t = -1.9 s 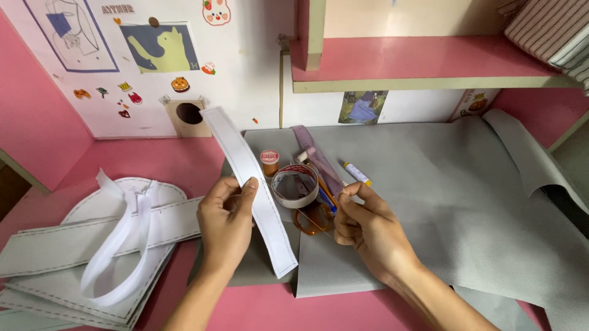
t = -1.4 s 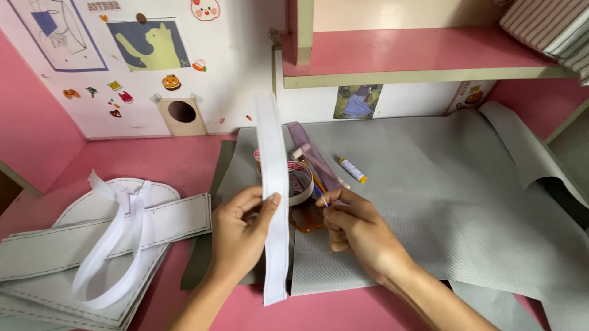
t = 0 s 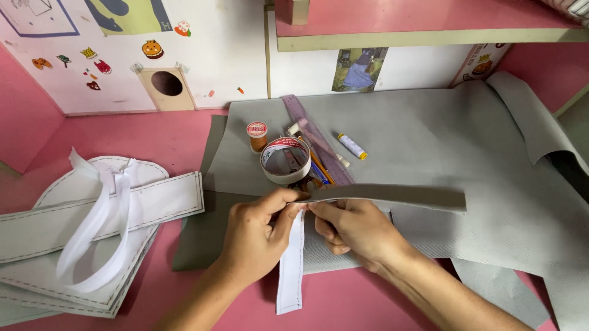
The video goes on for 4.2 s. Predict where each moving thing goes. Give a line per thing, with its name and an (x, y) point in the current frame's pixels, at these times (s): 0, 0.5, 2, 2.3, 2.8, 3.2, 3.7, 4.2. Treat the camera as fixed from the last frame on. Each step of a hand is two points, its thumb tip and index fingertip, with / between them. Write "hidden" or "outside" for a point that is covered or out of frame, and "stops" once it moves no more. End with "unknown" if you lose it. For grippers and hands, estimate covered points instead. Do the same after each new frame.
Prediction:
white and grey fabric strip: (298, 202) (298, 180) (297, 179) (305, 183) (301, 186) (294, 175) (281, 171) (283, 174)
sewing needle with thread: (302, 193) (303, 192) hidden hidden hidden (356, 162) (375, 140) (352, 150)
left hand: (298, 204)/(301, 204) (292, 189)/(292, 193) (296, 189)/(301, 190) (304, 196)/(311, 196) (301, 194)/(305, 196) (292, 193)/(301, 193) (278, 180)/(289, 181) (282, 183)/(289, 182)
right hand: (313, 203)/(304, 213) (306, 195)/(305, 209) (315, 175)/(305, 195) (311, 192)/(301, 185) (311, 190)/(303, 190) (367, 157)/(372, 157) (380, 138)/(383, 144) (358, 157)/(355, 151)

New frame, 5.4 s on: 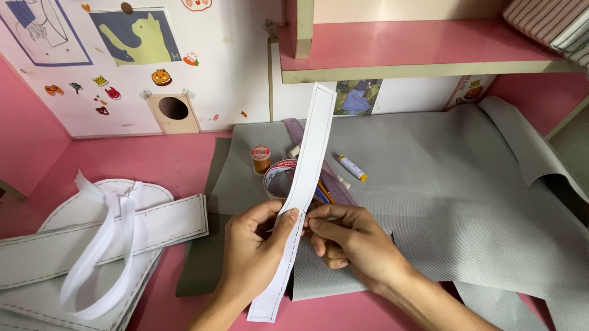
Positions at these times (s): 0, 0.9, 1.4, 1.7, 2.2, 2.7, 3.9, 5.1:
white and grey fabric strip: (297, 202) (301, 212) (302, 217) (299, 207) (282, 209) (291, 221) (296, 213) (297, 216)
sewing needle with thread: (306, 219) hidden hidden hidden (304, 214) (309, 205) (304, 215) (304, 218)
left hand: (296, 211)/(302, 220) (301, 215)/(305, 225) (297, 220)/(305, 211) (297, 212)/(294, 216) (285, 202)/(280, 177) (297, 217)/(318, 228) (299, 217)/(289, 212) (300, 217)/(293, 215)
right hand: (309, 223)/(304, 229) (308, 213)/(321, 215) (311, 223)/(316, 234) (310, 218)/(313, 224) (311, 214)/(301, 215) (313, 218)/(301, 213) (312, 219)/(303, 232) (312, 219)/(303, 231)

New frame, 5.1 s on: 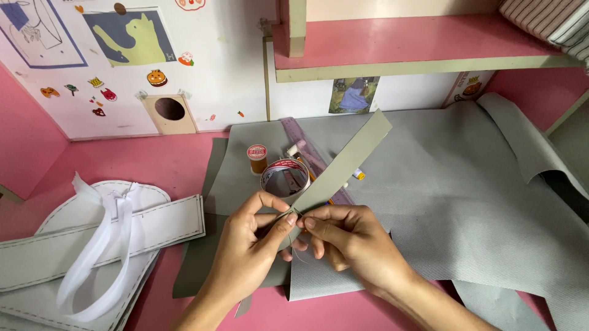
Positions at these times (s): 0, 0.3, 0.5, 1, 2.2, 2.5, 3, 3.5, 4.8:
left hand: (295, 218)/(288, 216) (294, 220)/(289, 224) (292, 229)/(294, 225) (293, 222)/(295, 185) (298, 221)/(294, 220) (297, 219)/(298, 211) (298, 227)/(297, 223) (292, 212)/(294, 206) (293, 213)/(294, 219)
right hand: (307, 219)/(299, 231) (308, 220)/(299, 229) (308, 220)/(300, 230) (309, 219)/(303, 227) (311, 216)/(305, 212) (315, 218)/(312, 217) (311, 227)/(298, 223) (308, 219)/(309, 230) (307, 216)/(304, 224)

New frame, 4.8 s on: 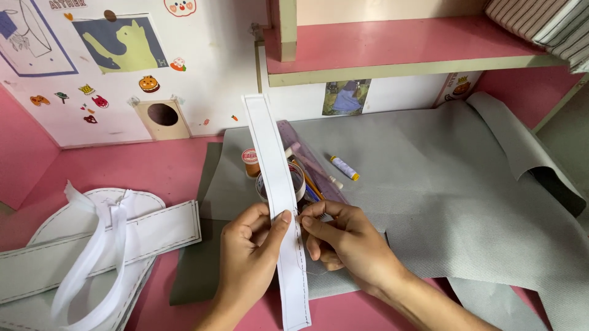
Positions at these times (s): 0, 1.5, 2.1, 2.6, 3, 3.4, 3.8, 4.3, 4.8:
white and grey fabric strip: (285, 213) (288, 215) (288, 209) (300, 219) (286, 214) (275, 209) (276, 207) (278, 216) (279, 216)
sewing needle with thread: (298, 217) hidden hidden hidden (362, 171) (367, 165) (336, 190) (291, 226) (289, 228)
left hand: (289, 216)/(291, 223) (286, 216)/(285, 219) (288, 214)/(295, 220) (302, 222)/(303, 233) (286, 217)/(293, 220) (278, 214)/(289, 206) (280, 211)/(285, 211) (281, 213)/(287, 209) (279, 213)/(286, 215)
right hand: (303, 219)/(301, 227) (300, 216)/(298, 226) (319, 194)/(305, 217) (320, 206)/(318, 207) (363, 171)/(367, 180) (371, 161)/(370, 174) (332, 196)/(324, 189) (299, 225)/(289, 236) (298, 226)/(285, 235)

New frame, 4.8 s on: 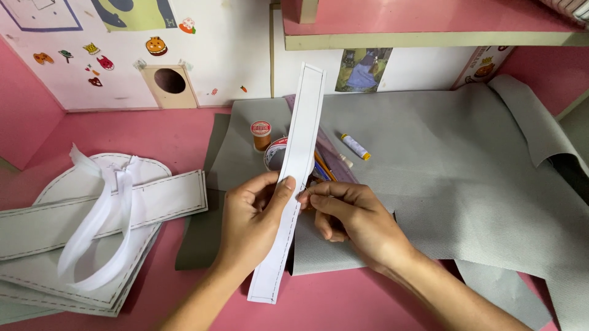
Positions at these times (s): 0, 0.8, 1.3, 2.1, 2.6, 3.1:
white and grey fabric strip: (293, 186) (301, 196) (291, 191) (283, 200) (285, 182) (294, 190)
sewing needle with thread: (302, 199) (301, 200) (300, 200) (333, 163) (311, 186) (306, 192)
left hand: (293, 183)/(299, 186) (300, 200)/(304, 190) (291, 185)/(290, 193) (307, 210)/(303, 169) (289, 185)/(296, 171) (298, 196)/(290, 190)
right hand: (311, 198)/(298, 206) (316, 198)/(301, 204) (308, 203)/(301, 209) (335, 171)/(323, 175) (319, 192)/(306, 201) (315, 193)/(301, 205)

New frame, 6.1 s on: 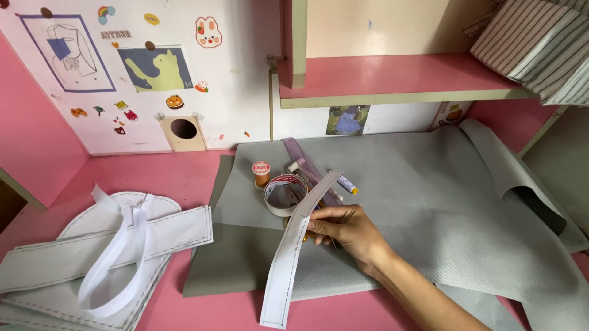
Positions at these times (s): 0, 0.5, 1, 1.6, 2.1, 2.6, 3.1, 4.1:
white and grey fabric strip: (297, 225) (296, 224) (301, 220) (293, 221) (292, 220) (288, 213) (270, 210) (294, 214)
sewing needle with thread: hidden hidden hidden hidden hidden (337, 188) (321, 203) (305, 219)
right hand: (308, 225)/(305, 221) (307, 222)/(304, 218) (310, 221)/(306, 217) (320, 205)/(319, 195) (338, 216)/(336, 220) (341, 188)/(341, 199) (326, 203)/(329, 209) (307, 221)/(304, 228)

